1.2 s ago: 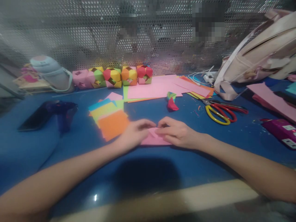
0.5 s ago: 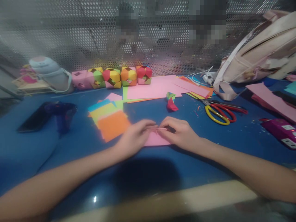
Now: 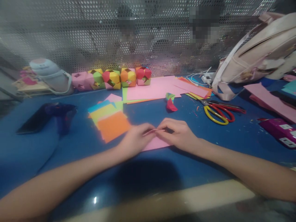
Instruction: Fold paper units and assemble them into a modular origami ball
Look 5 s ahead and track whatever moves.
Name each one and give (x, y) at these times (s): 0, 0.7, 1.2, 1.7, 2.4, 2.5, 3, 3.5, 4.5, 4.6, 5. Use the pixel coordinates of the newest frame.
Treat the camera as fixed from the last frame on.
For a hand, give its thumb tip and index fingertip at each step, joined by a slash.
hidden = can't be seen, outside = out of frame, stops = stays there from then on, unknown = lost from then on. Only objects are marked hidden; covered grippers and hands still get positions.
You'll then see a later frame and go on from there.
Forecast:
pink folded paper unit: (155, 140) (152, 134) (156, 138) (156, 138) (157, 137) (156, 135) (156, 137) (156, 133) (156, 136) stops
left hand: (156, 134)/(156, 135) (149, 127)/(147, 131) (151, 134)/(148, 134) (150, 134)/(147, 133) (154, 131)/(146, 134) (153, 131)/(145, 133) (152, 126)/(150, 132) (152, 126)/(150, 132) (152, 127)/(150, 134) (152, 128)/(150, 134) (152, 130)/(153, 132)
right hand: (157, 131)/(159, 134) (160, 123)/(155, 125) (159, 127)/(159, 129) (157, 129)/(159, 131) (159, 125)/(160, 129) (160, 123)/(161, 126) (160, 128)/(160, 133) (160, 124)/(161, 128) (157, 128)/(157, 127) (157, 128)/(155, 129) (158, 128)/(155, 130)

